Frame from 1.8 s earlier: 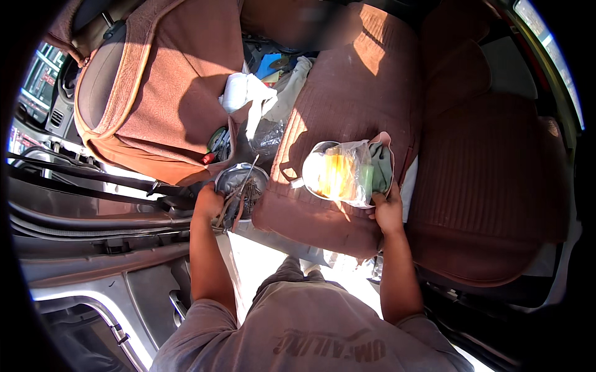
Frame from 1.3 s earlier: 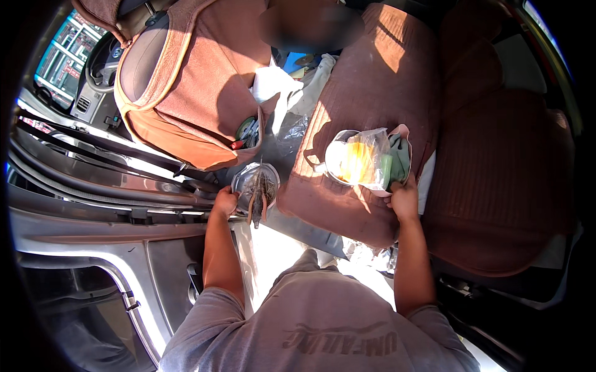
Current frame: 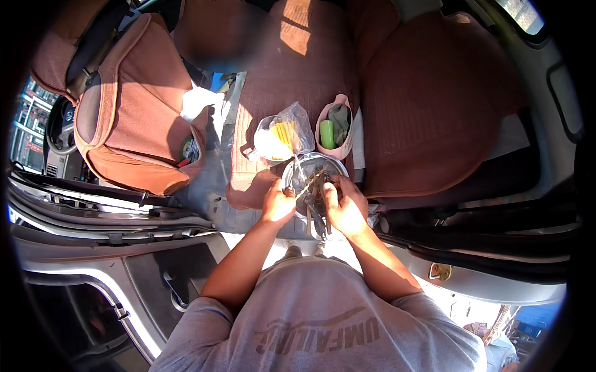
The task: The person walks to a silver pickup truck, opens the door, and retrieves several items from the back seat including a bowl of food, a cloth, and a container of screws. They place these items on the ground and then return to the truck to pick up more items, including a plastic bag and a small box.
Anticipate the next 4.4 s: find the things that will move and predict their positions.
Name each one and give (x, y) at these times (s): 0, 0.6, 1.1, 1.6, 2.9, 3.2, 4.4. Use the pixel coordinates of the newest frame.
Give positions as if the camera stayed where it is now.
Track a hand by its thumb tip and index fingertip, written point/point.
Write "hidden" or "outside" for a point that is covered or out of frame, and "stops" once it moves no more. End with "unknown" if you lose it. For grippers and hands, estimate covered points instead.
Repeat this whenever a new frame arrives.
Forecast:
pink container with green roll and cloth: (334, 128) (334, 128) (335, 128) (348, 128) (329, 158) (329, 158) (324, 151)
bunch of thin hand tools: (317, 195) (315, 189) (361, 148) (376, 149) (356, 193) (354, 190) (343, 203)
left hand: (289, 189)/(286, 184) (308, 210)/(306, 200) (295, 196)/(295, 192) (297, 191)/(294, 184) (302, 183)/(299, 173) (301, 183)/(300, 177) (257, 154)/(259, 160)
right hand: (326, 186)/(336, 178) (314, 200)/(325, 181) (347, 135)/(361, 130) (367, 136)/(371, 132) (350, 204)/(362, 198) (350, 201)/(359, 201) (338, 180)/(335, 182)

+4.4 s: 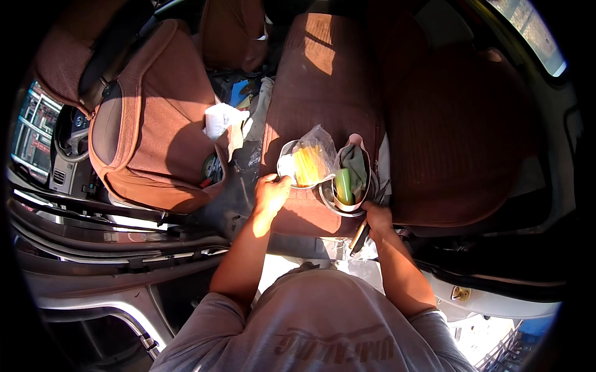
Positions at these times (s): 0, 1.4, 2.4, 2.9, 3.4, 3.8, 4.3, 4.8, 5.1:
steel bowl of screws: (345, 195) (377, 333) outside outside outside outside hidden hidden hidden
pink container with green roll and cloth: (351, 175) (381, 330) outside outside outside outside hidden hidden hidden
metal mug with bag of yellow pencils: (304, 164) (334, 350) outside outside outside outside hidden hidden hidden
bunch of thin hand tools: (367, 226) (407, 341) outside outside outside outside hidden hidden hidden
left hand: (286, 177)/(286, 182) (331, 355)/(335, 357) outside outside outside outside outside unknown
right hand: (363, 204)/(359, 205) (399, 335)/(397, 329) outside outside outside outside unknown

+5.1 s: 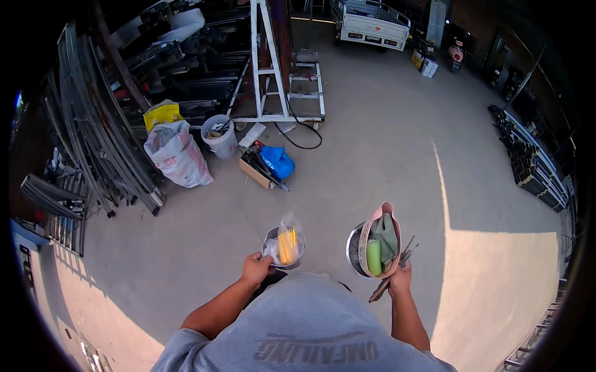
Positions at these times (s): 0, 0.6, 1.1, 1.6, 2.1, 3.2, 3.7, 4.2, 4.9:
steel bowl of screws: (370, 250) (346, 148) (321, 152) (313, 166) (314, 166) hidden hidden hidden hidden
pink container with green roll and cloth: (381, 242) (352, 142) (323, 148) (311, 164) (313, 165) hidden hidden hidden hidden
metal mug with bag of yellow pencils: (285, 246) (298, 159) (300, 155) (293, 167) (295, 166) hidden hidden hidden hidden
bunch of thin hand tools: (392, 272) (366, 158) (336, 152) (326, 168) (325, 168) hidden hidden hidden hidden
left hand: (270, 258)/(272, 260) (290, 174)/(289, 179) (300, 167)/(299, 168) (295, 175)/(293, 179) (310, 183)/(309, 186) (379, 280)/(378, 280) (312, 345)/(321, 343) (324, 371)/(329, 369) outside
right hand: (391, 258)/(393, 254) (360, 148)/(359, 147) (332, 150)/(331, 149) (322, 166)/(322, 166) (334, 161)/(335, 166) (303, 163)/(306, 164) (265, 245)/(267, 243) (224, 275)/(220, 277) outside

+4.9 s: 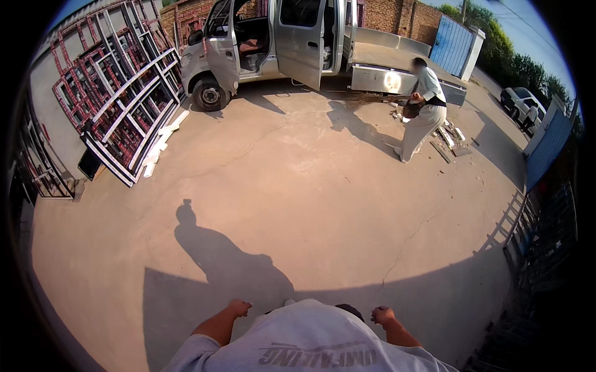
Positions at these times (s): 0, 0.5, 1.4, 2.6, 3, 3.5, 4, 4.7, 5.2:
left hand: (251, 306)/(247, 312) (247, 251)/(248, 245) (265, 126)/(263, 132) (337, 63)/(338, 62) (342, 40)/(343, 37) (327, 48)/(326, 48) (315, 54)/(313, 56) (313, 57)/(311, 57) (312, 57)/(307, 58)
right hand: (372, 311)/(372, 312) (371, 247)/(370, 251) (343, 156)/(345, 160) (344, 100)/(346, 105) (355, 96)/(356, 101) (364, 104)/(364, 108) (358, 87)/(360, 91) (326, 64)/(325, 65) (316, 68)/(320, 67)

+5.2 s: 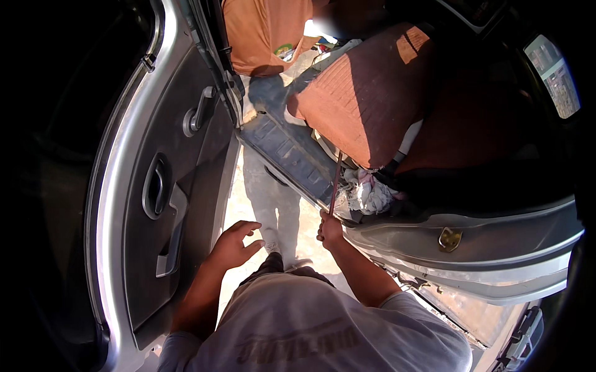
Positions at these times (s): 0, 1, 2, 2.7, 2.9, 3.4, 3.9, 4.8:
left hand: (263, 244)/(259, 227) (248, 234)/(247, 227) (244, 242)/(244, 237) (255, 254)/(256, 248) (253, 246)/(257, 242) (289, 239)/(292, 239) (306, 218)/(308, 220) (403, 166)/(410, 151)
right hand: (321, 211)/(327, 223) (354, 164)/(342, 161) (348, 152)/(343, 150) (325, 168)/(318, 173) (295, 246)/(296, 248) (314, 282)/(312, 275) (323, 265)/(321, 262) (316, 298)/(305, 301)

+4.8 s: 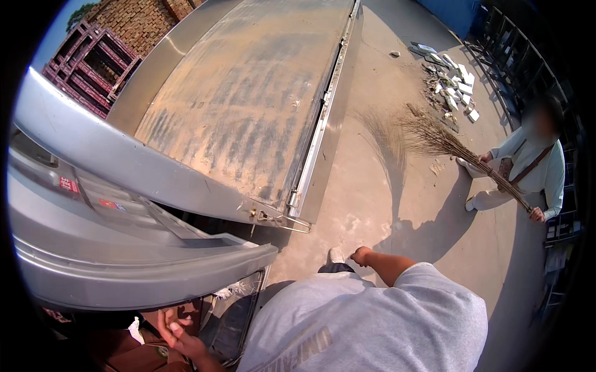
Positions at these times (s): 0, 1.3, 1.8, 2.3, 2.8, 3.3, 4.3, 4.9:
left hand: (173, 324)/(164, 312) (192, 256)/(164, 263) (292, 200)/(272, 210) (310, 176)/(293, 185) (327, 148)/(313, 152) (333, 212)/(320, 213) (341, 307)/(336, 301) (247, 336)/(243, 337)
right hand: (350, 257)/(357, 263) (357, 161)/(359, 163) (346, 79)/(348, 80) (349, 75)/(349, 78) (424, 143)/(427, 143) (422, 126)/(423, 130) (390, 236)/(389, 234) (249, 326)/(234, 318)

